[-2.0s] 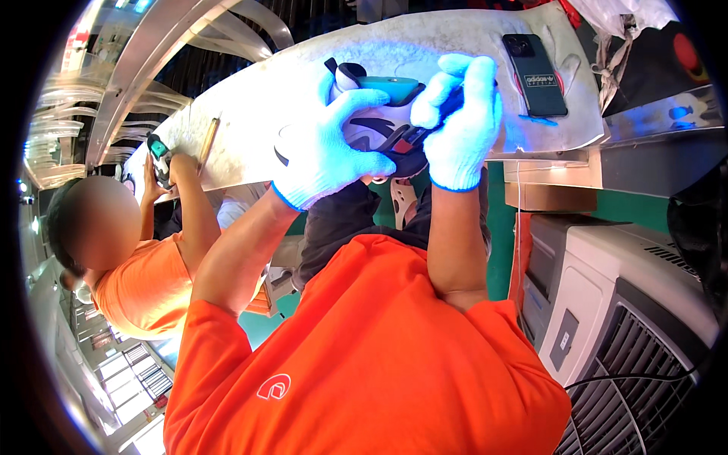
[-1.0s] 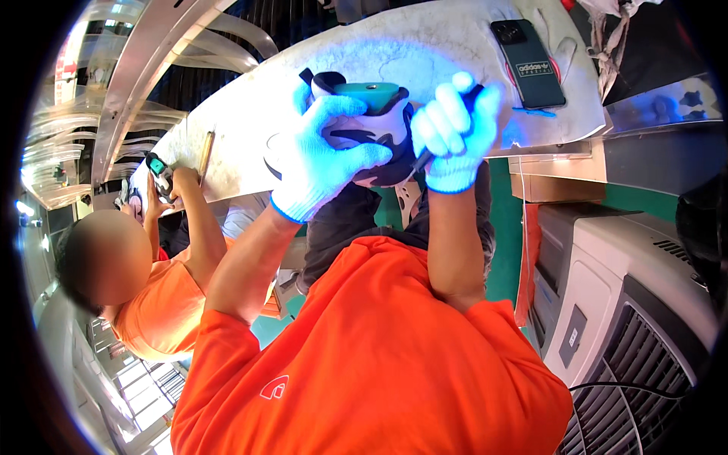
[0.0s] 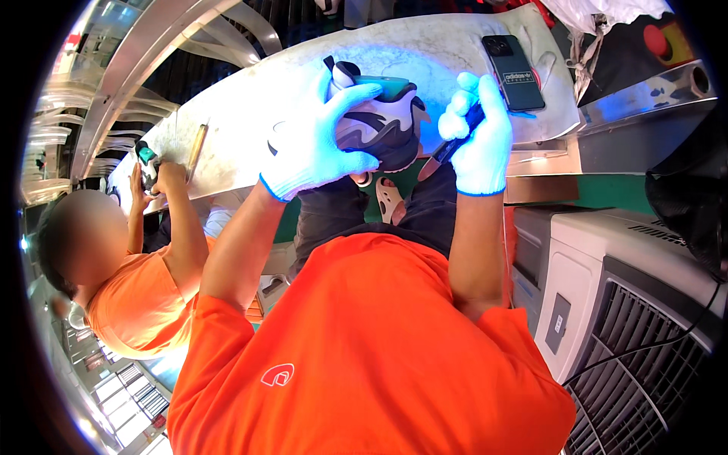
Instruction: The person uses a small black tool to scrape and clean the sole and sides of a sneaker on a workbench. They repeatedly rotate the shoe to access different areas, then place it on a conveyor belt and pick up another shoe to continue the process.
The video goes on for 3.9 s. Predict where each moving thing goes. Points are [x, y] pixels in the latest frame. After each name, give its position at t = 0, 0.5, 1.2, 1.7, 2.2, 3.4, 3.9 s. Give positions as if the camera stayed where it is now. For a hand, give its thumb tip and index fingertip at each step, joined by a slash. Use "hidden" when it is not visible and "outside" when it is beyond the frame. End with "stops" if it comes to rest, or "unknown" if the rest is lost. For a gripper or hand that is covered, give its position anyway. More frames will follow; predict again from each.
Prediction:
white and black sneaker on a teal last: [358, 123] [360, 120] [359, 128] [362, 137] [359, 143] [359, 132] [357, 135]
black-handled scraper knife: [453, 142] [454, 132] [447, 167] [422, 175] [420, 179] [459, 137] [484, 121]
left hand: [368, 164]/[375, 90] [373, 166]/[381, 92] [371, 171]/[377, 99] [372, 176]/[378, 110] [370, 182]/[373, 128] [374, 172]/[376, 107] [378, 175]/[369, 108]
right hand: [489, 77]/[464, 77] [490, 84]/[476, 95] [484, 97]/[461, 110] [441, 115]/[426, 121] [426, 117]/[411, 120] [496, 86]/[477, 96] [484, 72]/[479, 82]

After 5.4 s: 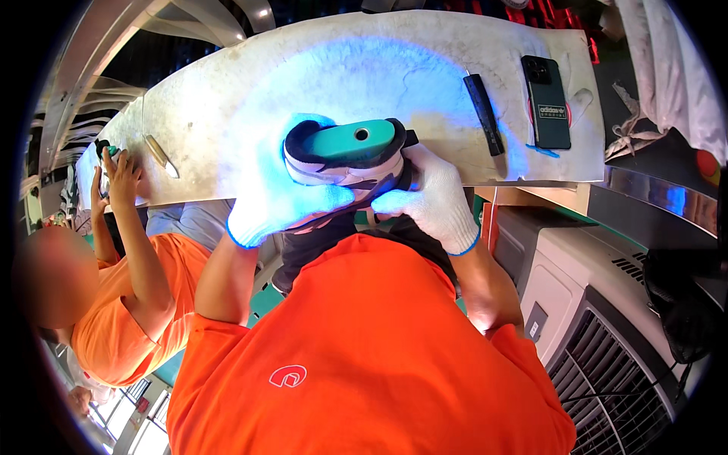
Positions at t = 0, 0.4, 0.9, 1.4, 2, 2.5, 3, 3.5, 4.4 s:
white and black sneaker on a teal last: [341, 168] [342, 162] [344, 172] [344, 171] [343, 162] [338, 160] [331, 145] [322, 151] [336, 150]
left hand: [354, 195]/[330, 130] [349, 189]/[333, 121] [351, 200]/[335, 132] [351, 196]/[335, 130] [347, 182]/[331, 114] [342, 177]/[333, 116] [343, 154]/[343, 100] [274, 210]/[256, 132] [312, 207]/[274, 134]
right hand: [375, 202]/[384, 164] [387, 194]/[389, 168] [389, 197]/[385, 169] [396, 193]/[389, 172] [403, 173]/[390, 159] [405, 150]/[391, 150] [362, 175]/[382, 111] [366, 175]/[389, 120] [354, 187]/[376, 142]

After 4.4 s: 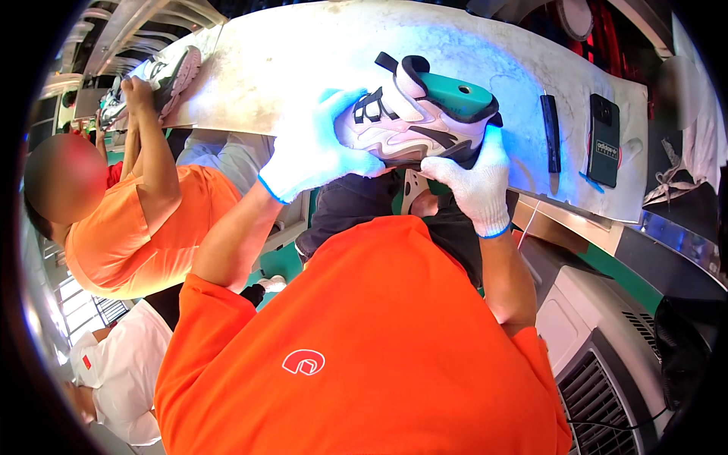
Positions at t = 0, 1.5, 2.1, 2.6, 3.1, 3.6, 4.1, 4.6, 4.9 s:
white and black sneaker on a teal last: [415, 123] [421, 115] [429, 119] [428, 124] [427, 123] [419, 144] [404, 143] [414, 117] [412, 122]
black-handled scraper knife: [552, 139] [552, 139] [541, 126] [485, 158] [478, 160] [477, 171] [467, 171] [477, 155] [476, 152]
left hand: [374, 169]/[357, 91] [413, 158]/[382, 86] [422, 160]/[402, 78] [417, 166]/[401, 90] [422, 170]/[398, 86] [412, 180]/[392, 108] [418, 174]/[398, 116] [415, 160]/[393, 46] [425, 166]/[419, 90]
right hand: [424, 161]/[453, 128] [430, 175]/[454, 120] [526, 119]/[555, 103] [493, 104]/[485, 109] [481, 108]/[474, 121] [490, 124]/[479, 134] [472, 130]/[475, 132] [493, 110]/[481, 111] [476, 108]/[468, 107]

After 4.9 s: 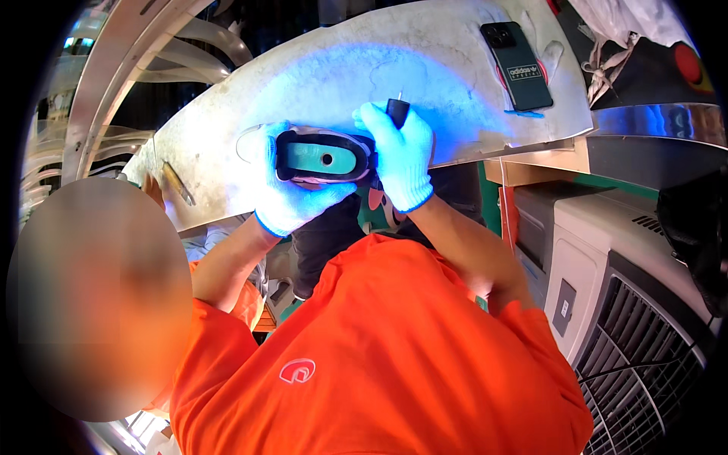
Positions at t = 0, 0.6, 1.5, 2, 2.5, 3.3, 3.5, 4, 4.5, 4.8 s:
white and black sneaker on a teal last: [316, 157] [311, 184] [308, 181] [313, 186] [317, 187] [308, 191] [308, 191] [308, 156] [323, 198] [321, 199]
black-handled scraper knife: [387, 150] [377, 157] [374, 152] [363, 150] [359, 156] [414, 87] [411, 94] stops
left hand: [347, 188]/[299, 131] [339, 202]/[300, 189] [334, 205]/[313, 192] [324, 212]/[306, 204] [331, 225]/[317, 207] [321, 219]/[287, 213] [324, 223]/[293, 218] [253, 160]/[241, 129] [280, 197]/[268, 150] [277, 198]/[273, 163]
right hand: [368, 110]/[365, 112] [343, 133]/[345, 138] [340, 117]/[326, 123] [318, 141]/[312, 144] [306, 160]/[316, 156] [389, 86]/[407, 49] [390, 214]/[377, 132] [352, 197]/[350, 135] [380, 193]/[373, 176] [368, 198]/[361, 166]

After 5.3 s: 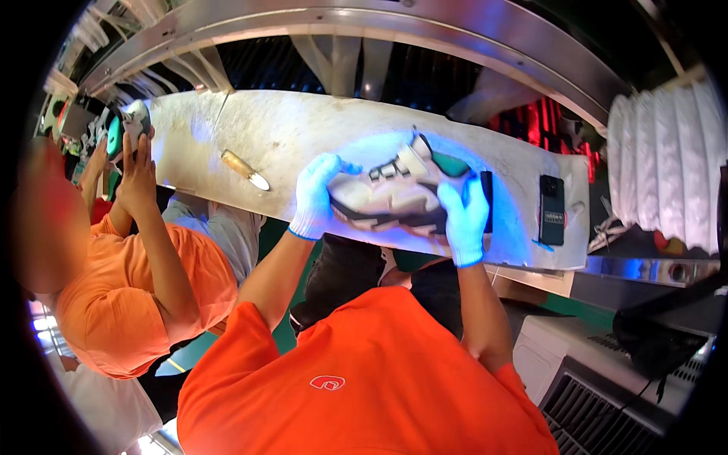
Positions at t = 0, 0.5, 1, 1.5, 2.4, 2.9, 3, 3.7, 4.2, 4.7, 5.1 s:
white and black sneaker on a teal last: [398, 191] [413, 174] [409, 164] [411, 166] [523, 100] hidden hidden hidden hidden hidden hidden
black-handled scraper knife: [488, 205] [483, 201] [464, 235] [460, 235] [487, 239] stops
white sneaker upper on a teal last: hidden hidden hidden hidden hidden hidden hidden hidden [480, 108] [367, 202] [360, 204]
left hand: [336, 162]/[346, 166] [389, 204]/[385, 145] [380, 194]/[381, 138] [386, 200]/[383, 140] [368, 202]/[346, 159] [374, 205]/[357, 177] [370, 204]/[352, 177] [369, 208]/[353, 182] [370, 200]/[351, 167] [382, 232]/[341, 184] [380, 238]/[338, 192]
right hand: [437, 192]/[453, 172] [472, 197]/[501, 176] [451, 214]/[452, 210] [448, 212]/[451, 212] [560, 181]/[554, 146] unknown

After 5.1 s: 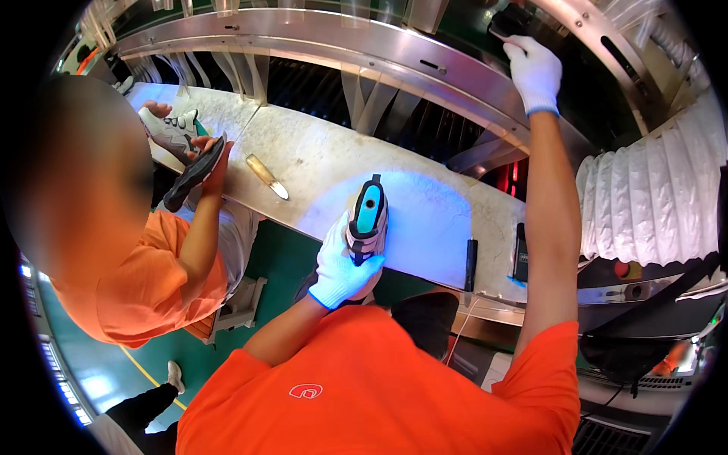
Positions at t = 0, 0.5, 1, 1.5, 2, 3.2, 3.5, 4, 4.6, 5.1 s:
white sneaker upper on a teal last: [366, 227] [364, 231] [384, 232] [436, 244] [437, 263] [429, 266] [431, 267] [423, 269] [432, 272] [433, 268]
black shoe sole with pink tread: [512, 25] [418, 239] [425, 242] [444, 315] [439, 322] [435, 316] [435, 316] [425, 317] [439, 318] [427, 309]
left hand: [379, 259]/[348, 214] [372, 262]/[352, 216] [367, 264]/[382, 254] [432, 275]/[432, 245] [418, 311]/[420, 295] [423, 317]/[407, 313] [421, 321]/[407, 309] [412, 324]/[422, 288] [424, 320]/[426, 285] [404, 324]/[414, 281]
right hand: [506, 50]/[508, 44] [408, 303]/[416, 291] [429, 287]/[430, 269] [457, 300]/[464, 275] [443, 307]/[451, 296] [426, 317]/[444, 312] [423, 319]/[442, 313] [405, 318]/[444, 291] [403, 317]/[451, 278] [399, 312]/[444, 275]

